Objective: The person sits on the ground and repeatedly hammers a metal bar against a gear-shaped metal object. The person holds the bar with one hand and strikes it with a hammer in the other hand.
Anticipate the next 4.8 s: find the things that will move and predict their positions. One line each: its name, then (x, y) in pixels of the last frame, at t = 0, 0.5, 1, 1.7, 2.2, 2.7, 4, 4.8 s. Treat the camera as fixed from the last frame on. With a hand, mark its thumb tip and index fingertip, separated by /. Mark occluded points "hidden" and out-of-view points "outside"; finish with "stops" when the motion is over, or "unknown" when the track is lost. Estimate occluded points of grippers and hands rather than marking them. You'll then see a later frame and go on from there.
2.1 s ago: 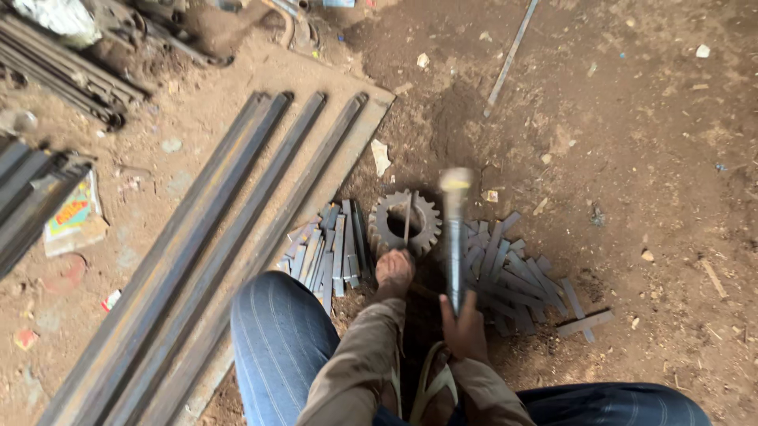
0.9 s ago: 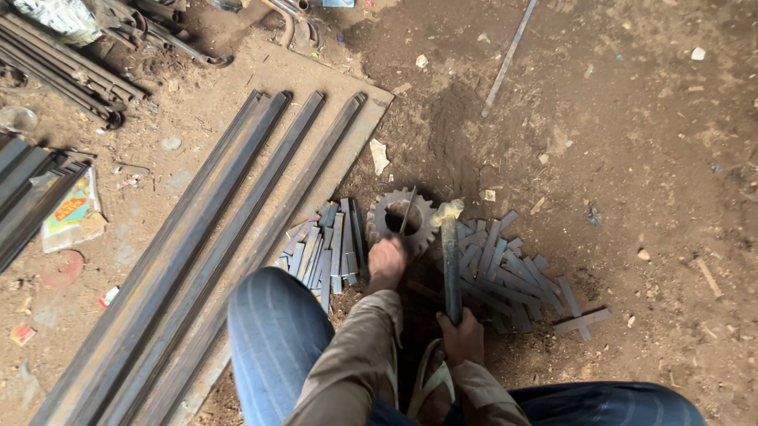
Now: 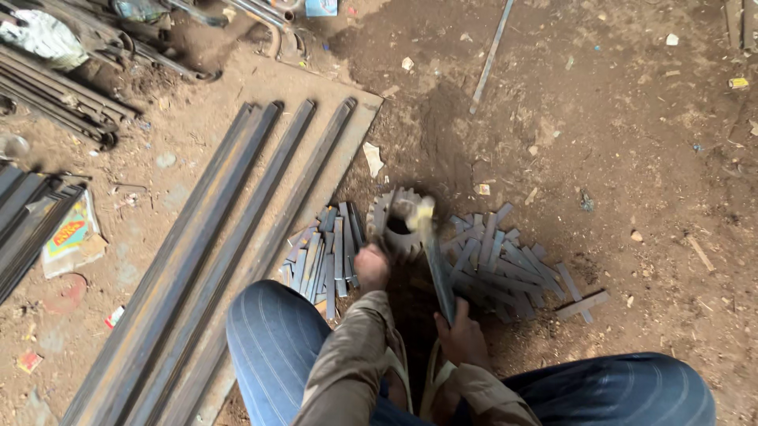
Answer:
ball-peen hammer: (435, 260) (433, 268) (422, 261) (416, 253) (417, 252) (388, 254) (419, 283) (430, 285)
short flat metal bar: (385, 217) (503, 197) (538, 235) stops
short flat metal bar: hidden hidden hidden (281, 276) (327, 247) hidden (369, 263) (398, 226)
left hand: (379, 236)/(378, 245) (375, 225)/(373, 233) (321, 289)/(308, 288) (290, 299)/(288, 298) (335, 274)/(339, 274) (391, 268)/(392, 266) (371, 270)/(375, 270) (398, 225)/(407, 239)
right hand: (437, 312)/(451, 299) (432, 315)/(447, 280) (432, 317)/(440, 281) (432, 305)/(434, 267) (414, 297)/(430, 261) (413, 309)/(415, 276) (404, 320)/(410, 323) (418, 338)/(427, 342)

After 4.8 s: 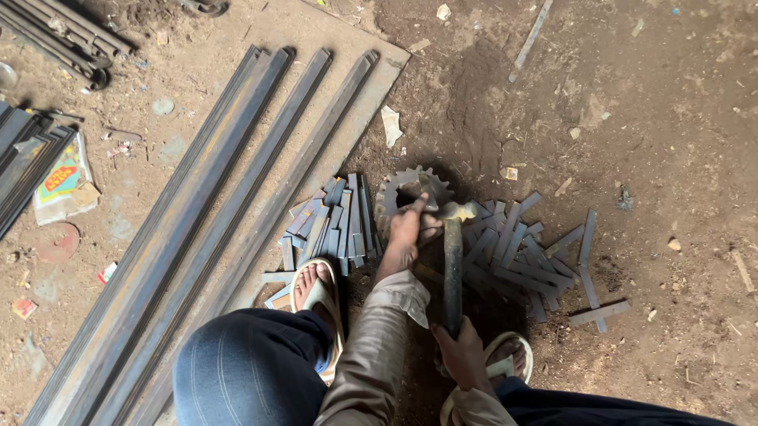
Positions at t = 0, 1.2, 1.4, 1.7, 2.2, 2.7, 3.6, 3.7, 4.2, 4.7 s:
ball-peen hammer: (452, 267) (437, 234) (497, 194) (419, 233) (456, 270) (465, 266) (459, 241) (466, 244) (455, 244) (454, 254)
short flat metal bar: (424, 199) (396, 224) (395, 218) (399, 223) (406, 208) (419, 193) (417, 199) (417, 198) (412, 116) (362, 179)
left hand: (424, 198)/(432, 214) (392, 234)/(388, 248) (395, 242)/(388, 251) (396, 246)/(393, 258) (407, 223)/(401, 229) (421, 192)/(414, 203) (410, 227)/(403, 238) (410, 227)/(402, 237) (420, 170)/(423, 159) (364, 184)/(373, 188)
right hand: (433, 323)/(442, 327) (435, 302)/(445, 302) (457, 286)/(472, 272) (422, 286)/(440, 282) (449, 324)/(462, 319) (447, 319)/(454, 322) (450, 302)/(457, 291) (457, 308)/(466, 295) (451, 305)/(459, 295) (451, 316)/(458, 307)

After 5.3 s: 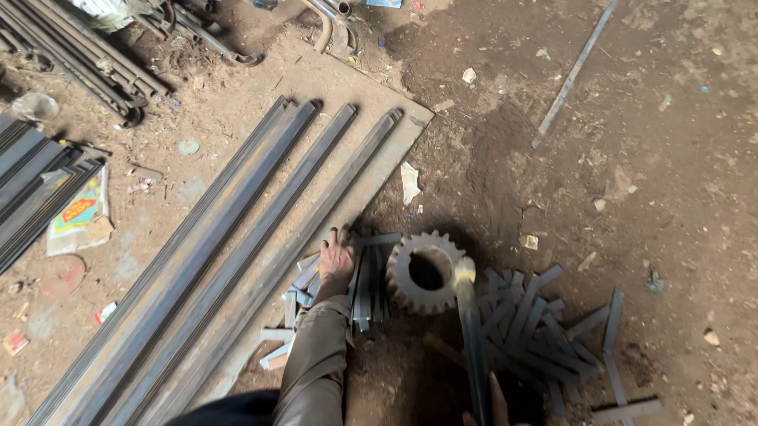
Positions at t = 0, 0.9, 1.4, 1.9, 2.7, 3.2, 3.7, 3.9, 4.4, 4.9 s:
ball-peen hammer: (473, 337) (472, 348) (477, 354) (475, 351) (510, 347) (489, 338) (477, 345) (479, 346) (482, 350) (546, 363)
short flat metal bar: (372, 240) (415, 285) (424, 266) (428, 270) (434, 267) (433, 267) (440, 272) (451, 276) (440, 270) (439, 265)
left hand: (349, 249)/(349, 242) (394, 291)/(403, 283) (414, 289)/(403, 278) (417, 269)/(434, 283) (414, 296)/(410, 296) (413, 298)/(411, 298) (427, 293)/(427, 301) (449, 281)/(458, 295) (426, 289)/(429, 296) (428, 300)/(421, 305)
right hand: (476, 370)/(503, 347) (471, 419)/(494, 379) outside/(502, 384) (471, 425)/(497, 383) (480, 421)/(485, 415) (470, 409)/(477, 407) (463, 412)/(474, 419) (462, 409)/(472, 420) (465, 414)/outside outside/(498, 419)

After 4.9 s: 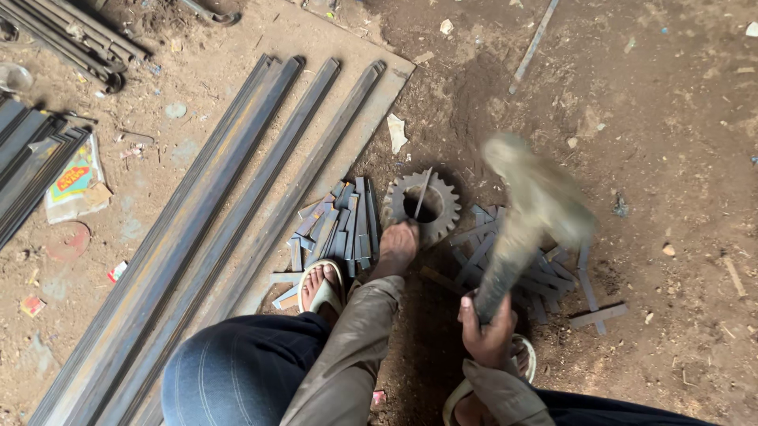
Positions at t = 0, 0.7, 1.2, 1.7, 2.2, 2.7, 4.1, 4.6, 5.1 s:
ball-peen hammer: (513, 243) (468, 256) (459, 258) (455, 261) (502, 258) (489, 186) (474, 276) stops
short flat metal bar: (422, 195) (420, 199) (410, 190) (404, 199) (406, 196) (396, 201) (440, 197) (434, 197) (431, 200)
left hand: (414, 227)/(409, 234) (417, 217)/(421, 226) (401, 216)/(394, 225) (394, 218)/(394, 228) (398, 221)/(397, 231) (396, 223)/(388, 235) (436, 200)/(447, 221) (437, 187)/(449, 207) (422, 229)/(410, 241)
right hand: (467, 303)/(477, 294) (458, 311)/(469, 316) (450, 315)/(462, 320) (448, 318)/(456, 321) (467, 314)/(464, 290) (467, 276)/(471, 273) (484, 316)/(470, 326) (491, 315)/(471, 323) (483, 321)/(472, 330)

